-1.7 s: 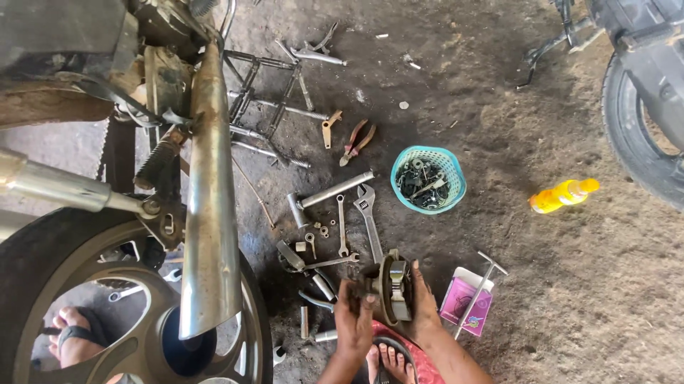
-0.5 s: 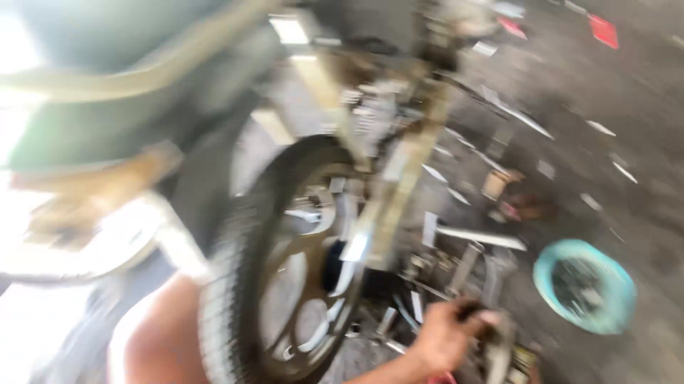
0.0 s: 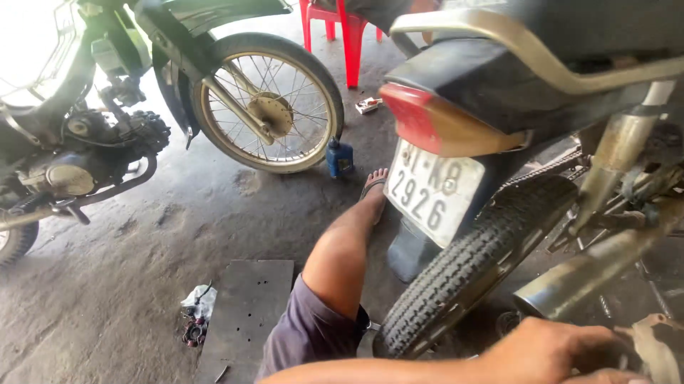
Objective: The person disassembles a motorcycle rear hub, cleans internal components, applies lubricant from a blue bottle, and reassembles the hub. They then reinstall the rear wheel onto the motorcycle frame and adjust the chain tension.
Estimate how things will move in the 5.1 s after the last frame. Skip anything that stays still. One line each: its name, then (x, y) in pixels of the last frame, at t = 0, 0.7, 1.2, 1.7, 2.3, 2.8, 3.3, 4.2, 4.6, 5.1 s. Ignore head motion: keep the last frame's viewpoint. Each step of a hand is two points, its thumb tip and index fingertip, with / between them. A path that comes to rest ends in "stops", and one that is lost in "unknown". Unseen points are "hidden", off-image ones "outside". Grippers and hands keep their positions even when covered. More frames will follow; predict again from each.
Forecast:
round metal drum brake panel with shoes and lever: (654, 350) outside (631, 380) outside outside (606, 379) (582, 370) (541, 369) (622, 337) (644, 344)
blue oil bottle: (340, 159) hidden hidden hidden (674, 368) outside outside outside outside outside
left hand: outside/(560, 378) (287, 175)/(291, 159) unknown
right hand: (477, 326)/(446, 333) outside (594, 348)/(594, 355) (571, 316)/(581, 297) (639, 379)/(669, 338) outside outside outside outside outside

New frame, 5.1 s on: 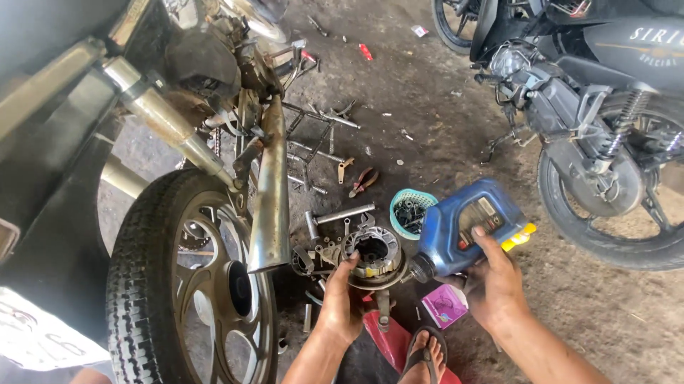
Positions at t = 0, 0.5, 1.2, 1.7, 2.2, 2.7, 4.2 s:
round metal drum brake panel with shoes and lever: (375, 257) (382, 260) (382, 264) (379, 265) (379, 265) (384, 270) (371, 260)
blue oil bottle: (468, 226) (473, 222) (472, 224) (474, 225) (475, 227) (473, 223) (422, 307)
left hand: (353, 257)/(373, 262) (364, 255)/(380, 261) (365, 259)/(379, 268) (365, 260)/(378, 268) (364, 260)/(379, 268) (365, 261)/(388, 275) (353, 261)/(371, 266)
right hand: (478, 232)/(465, 230) (476, 230)/(477, 227) (471, 234)/(477, 229) (471, 236)/(479, 233) (475, 233)/(475, 237) (471, 233)/(475, 232) (421, 314)/(432, 293)

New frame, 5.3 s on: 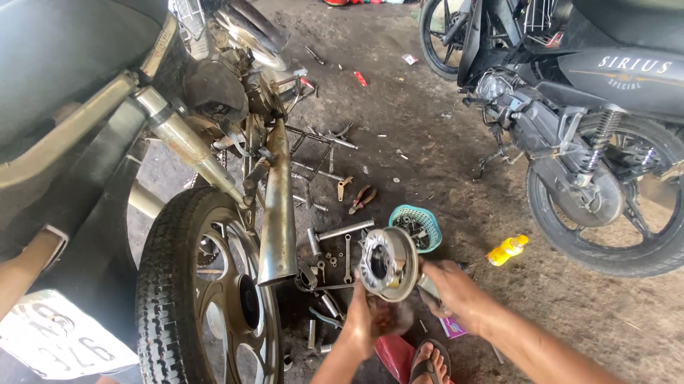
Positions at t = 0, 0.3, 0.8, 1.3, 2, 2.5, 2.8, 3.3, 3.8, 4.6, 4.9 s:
round metal drum brake panel with shoes and lever: (388, 263) (386, 297) (386, 296) (378, 297) (383, 301) (381, 307) (376, 304) (379, 306) (376, 301) (368, 302) (358, 309)
left hand: (348, 271)/(382, 278) (357, 280)/(367, 282) (362, 284)/(376, 289) (349, 280)/(363, 283) (358, 288)/(376, 286) (350, 282)/(356, 283) (350, 280)/(369, 278) (351, 287)/(370, 281) (350, 288)/(373, 286) (347, 291)/(373, 284) (331, 280)/(353, 280)
right hand: (420, 263)/(420, 281) (422, 296)/(418, 313) (417, 282)/(409, 302) (407, 276)/(399, 300) (414, 278)/(406, 298) (406, 289)/(403, 304) (406, 292)/(395, 306) (411, 289)/(407, 307) (407, 280)/(405, 309) (398, 277)/(392, 302) (389, 303)/(384, 329)

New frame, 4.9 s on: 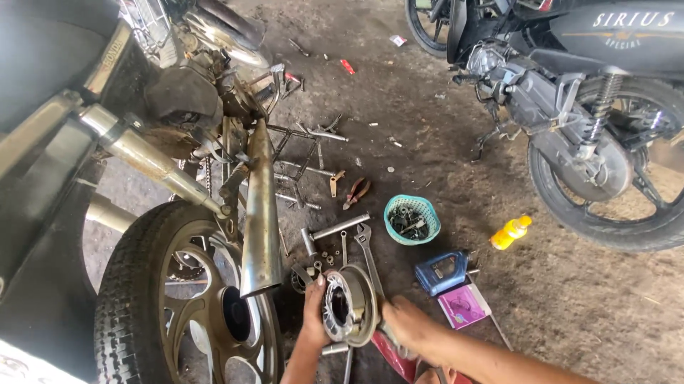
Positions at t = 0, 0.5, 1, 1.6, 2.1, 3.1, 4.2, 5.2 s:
round metal drum brake panel with shoes and lever: (351, 305) (360, 305) (362, 300) (363, 293) (353, 295) (345, 300) (323, 309) (323, 317)
left hand: (320, 279)/(344, 277) (333, 295)/(368, 285) (335, 289)/(364, 280) (315, 274)/(344, 269) (320, 276)/(352, 271) (311, 280)/(353, 268) (291, 277)/(328, 261) (282, 281)/(327, 256)
right hand: (382, 296)/(379, 323) (386, 283)/(391, 313) (389, 278)/(393, 297) (392, 282)/(385, 305) (387, 281)/(384, 311) (355, 342)/(368, 281) (356, 373)/(357, 287) (349, 351)/(346, 355)

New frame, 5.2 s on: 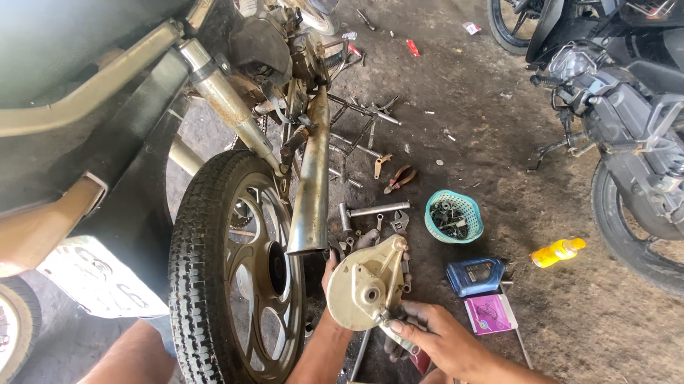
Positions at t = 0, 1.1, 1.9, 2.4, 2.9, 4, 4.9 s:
round metal drum brake panel with shoes and lever: (367, 290) (369, 300) (374, 262) (362, 253) (364, 258) stops
bent L-shaped metal socket wrench: (360, 354) (360, 354) (360, 354) (360, 354) hidden (451, 299) (471, 302)
left hand: (330, 249)/(377, 235) (330, 283)/(385, 260) (324, 245)/(376, 229) (317, 244)/(361, 225) (321, 246)/(366, 229) (328, 248)/(367, 229) (328, 251)/(362, 232)
right hand: (391, 326)/(383, 330) (398, 340)/(387, 328) (419, 281)/(411, 299) (385, 347)/(380, 339) (382, 382)/(382, 374) (469, 345)/(473, 332) (444, 341)/(448, 329)

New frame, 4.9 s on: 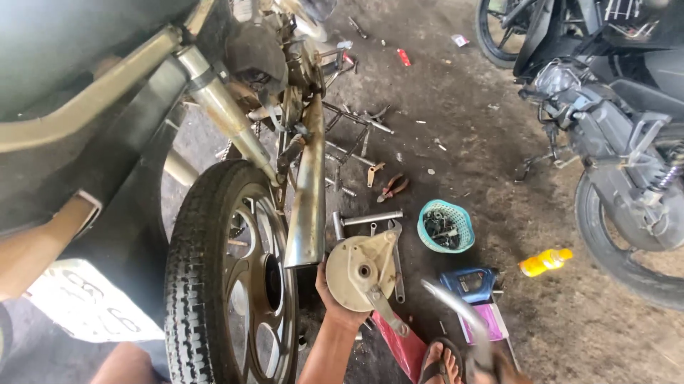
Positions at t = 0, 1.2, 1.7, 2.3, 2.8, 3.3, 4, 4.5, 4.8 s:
round metal drum brake panel with shoes and lever: (360, 272) (360, 279) (356, 275) (359, 282) (359, 280) (363, 279) (396, 285) (400, 292) (399, 291)
bent L-shaped metal socket wrench: (469, 317) hidden hidden (423, 332) (419, 333) (443, 326) (450, 294) (417, 316) (415, 312)
left hand: (322, 264)/(357, 244) (321, 267)/(365, 246) (318, 265)/(358, 245) (322, 267)/(361, 247) (322, 267)/(361, 247) (329, 266)/(367, 249) (357, 263)/(399, 254) (364, 262)/(412, 259) (364, 262)/(409, 258)

